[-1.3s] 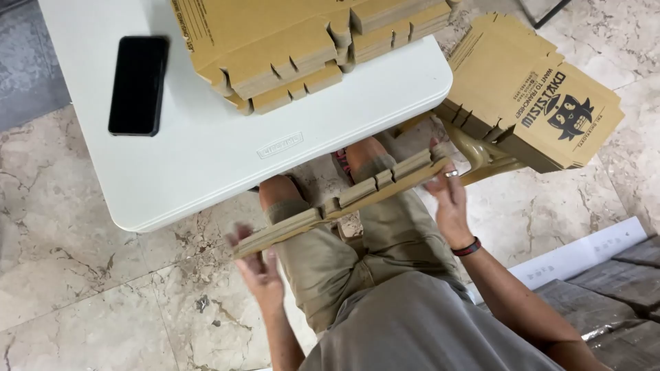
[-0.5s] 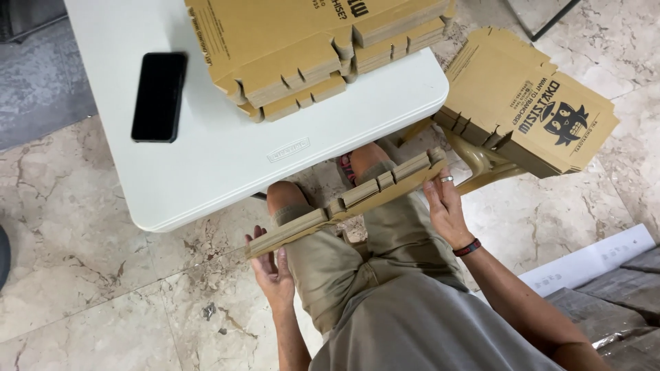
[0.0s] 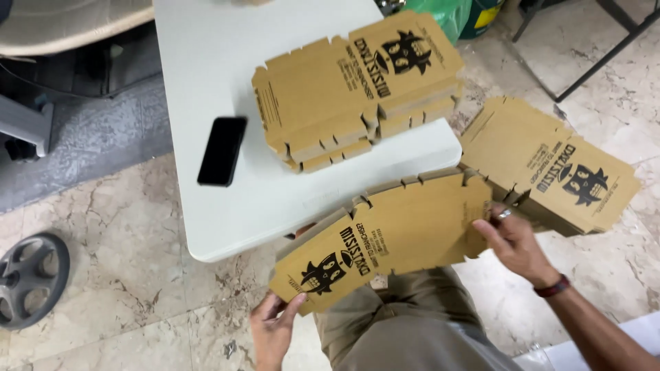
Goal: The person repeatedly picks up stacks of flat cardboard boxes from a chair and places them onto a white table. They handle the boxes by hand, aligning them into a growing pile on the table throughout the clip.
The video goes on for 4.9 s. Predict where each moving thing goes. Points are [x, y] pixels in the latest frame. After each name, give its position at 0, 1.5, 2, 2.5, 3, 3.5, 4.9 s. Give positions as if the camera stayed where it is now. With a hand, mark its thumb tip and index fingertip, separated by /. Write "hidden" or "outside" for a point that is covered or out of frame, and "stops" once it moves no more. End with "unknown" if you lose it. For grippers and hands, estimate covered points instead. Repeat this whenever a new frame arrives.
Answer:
stack of flat printed cardboard boxes: [379, 237] [360, 73] [360, 73] [359, 80] [352, 78] stops
left hand: [304, 301]/[296, 285] [275, 106]/[269, 95] [277, 94]/[258, 103] [272, 90]/[262, 105] [301, 293]/[306, 273] [339, 273]/[335, 261] [337, 267]/[333, 254]
right hand: [479, 225]/[501, 243] [440, 31]/[444, 26] [428, 27]/[462, 31] [425, 25]/[466, 20] [597, 176]/[618, 187] [594, 191]/[623, 204] [614, 187]/outside

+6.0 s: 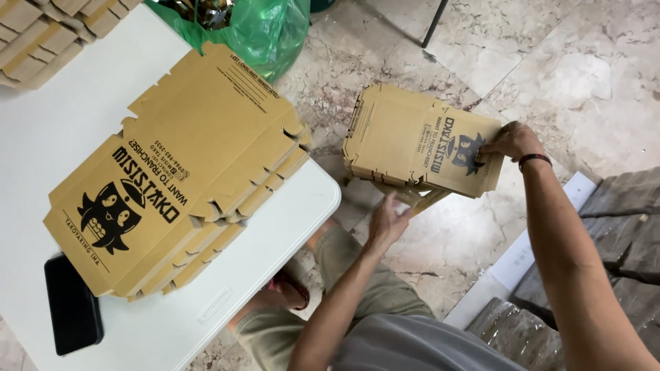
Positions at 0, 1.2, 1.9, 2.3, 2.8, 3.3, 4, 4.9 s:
stack of flat printed cardboard boxes: [425, 139] [431, 145] [430, 217] [368, 292] [323, 332] [330, 336] [337, 343] [350, 368]
thin bunch of flat printed cardboard boxes: hidden hidden [417, 171] [417, 171] [417, 171] [417, 171] [409, 149] [449, 182]
left hand: [411, 211]/[396, 192] [404, 182]/[396, 188] [423, 236]/[393, 199] [314, 328]/[327, 300] outside/[265, 370] outside/[286, 350] outside outside
right hand: [481, 152]/[502, 133] [488, 142]/[485, 142] [517, 271]/[463, 238] [478, 228]/[440, 210] [394, 284]/[383, 273] [401, 305]/[375, 272] [452, 153]/[478, 135] [527, 217]/[525, 170]

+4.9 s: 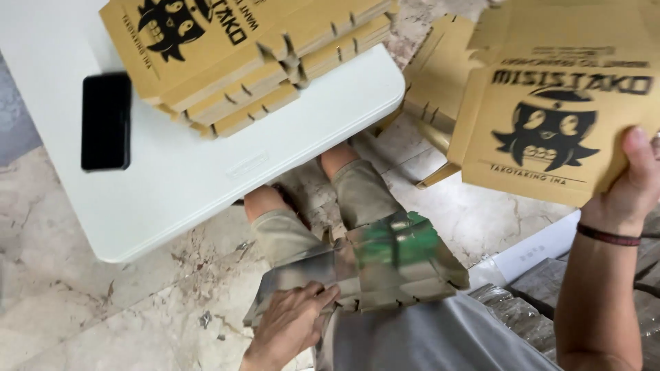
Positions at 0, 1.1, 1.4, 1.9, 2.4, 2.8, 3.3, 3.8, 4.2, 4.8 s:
stack of flat printed cardboard boxes: [356, 276] [347, 244] [350, 260] [354, 266] [350, 263] [338, 259] [329, 259] [327, 238] [323, 248] [318, 241]
thin bunch of flat printed cardboard boxes: [562, 67] [379, 144] [361, 171] [346, 197] [353, 203] [379, 163] [351, 230] hidden hidden hidden
left hand: [309, 328]/[336, 288] [325, 269]/[285, 256] [317, 277]/[327, 258] [305, 274]/[333, 265] [312, 280]/[321, 266] [287, 264]/[288, 280] [292, 271]/[307, 265] [291, 264]/[285, 238] [247, 298]/[222, 276] [248, 289]/[215, 258]
right hand: [631, 133]/[640, 90] [403, 213]/[386, 181] [391, 221]/[379, 208] [445, 99]/[414, 67] [378, 156]/[380, 144] [437, 137]/[420, 124] [424, 190]/[425, 173] [410, 211]/[410, 177] [403, 229]/[404, 228] [408, 207]/[407, 189]

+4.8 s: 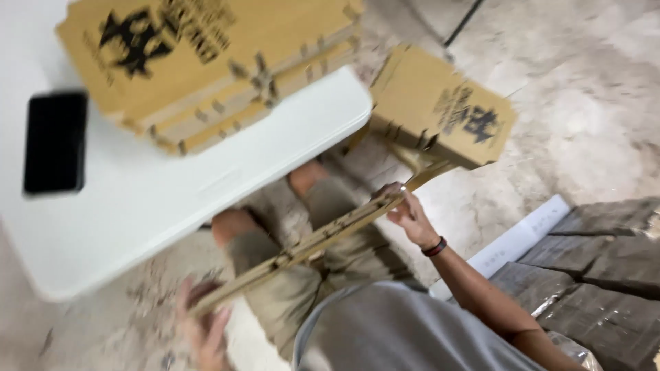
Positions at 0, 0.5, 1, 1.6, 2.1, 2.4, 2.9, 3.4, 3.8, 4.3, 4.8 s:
stack of flat printed cardboard boxes: [299, 253] [303, 240] [296, 224] [302, 214] [294, 218] [291, 218] [284, 214] [283, 271] [284, 273] [276, 289] [306, 281]
left hand: [226, 311]/[188, 280] [224, 296]/[192, 293] [231, 271]/[185, 248] [226, 267]/[208, 261] [232, 272]/[208, 261] [223, 274]/[201, 262] [233, 276]/[218, 273] [212, 327]/[210, 321] [234, 317]/[246, 303] [212, 347]/[203, 328] [216, 311]/[178, 304]
right hand: [386, 213]/[383, 196] [394, 200]/[387, 182] [376, 188]/[360, 180] [383, 179]/[379, 161] [369, 188]/[367, 176] [360, 189]/[376, 204] [351, 199]/[357, 192] [326, 223]/[324, 215] [246, 233]/[253, 215] [259, 242]/[294, 212] [268, 243]/[305, 227]

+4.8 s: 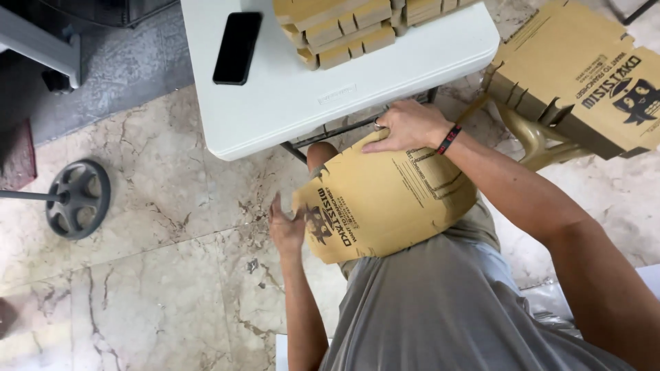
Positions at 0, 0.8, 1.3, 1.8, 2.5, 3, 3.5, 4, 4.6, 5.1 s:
stack of flat printed cardboard boxes: [382, 201] [366, 218] [364, 216] [364, 227] [364, 219] [367, 218] stops
left hand: [303, 207]/[279, 192] [306, 159]/[324, 192] [289, 187]/[310, 214] [287, 196]/[309, 223] [287, 199]/[309, 222] [288, 199]/[309, 223] stops
right hand: [361, 146]/[396, 144] [317, 189]/[349, 181] [407, 204]/[398, 201] [405, 219]/[405, 222] [397, 214]/[374, 200] [396, 213]/[381, 199] [386, 205]/[363, 198] [386, 215]/[370, 197] [388, 209]/[370, 193] [383, 208]/[361, 197]

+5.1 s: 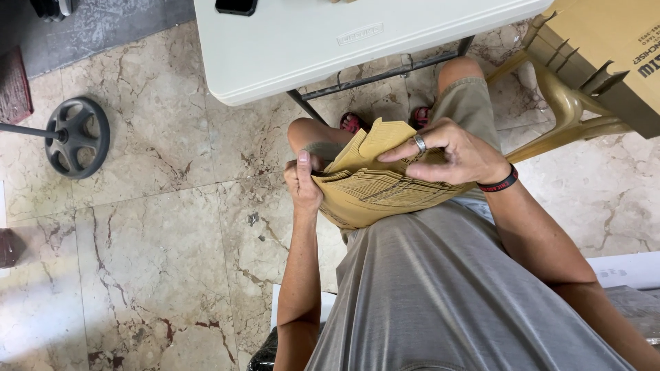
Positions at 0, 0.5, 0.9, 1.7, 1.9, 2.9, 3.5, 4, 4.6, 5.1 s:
stack of flat printed cardboard boxes: [384, 179] [384, 180] [382, 181] [381, 180] [381, 180] [376, 180] [371, 179] [373, 180] [368, 182] [364, 180]
right hand: [405, 175]/[382, 161] [403, 183]/[386, 158] [399, 174]/[380, 167] [400, 186]/[383, 161] [401, 172]/[380, 152] [390, 170]/[377, 155] [379, 188]/[364, 161] [382, 186]/[367, 160] [383, 160]/[358, 164] [374, 190]/[361, 162]

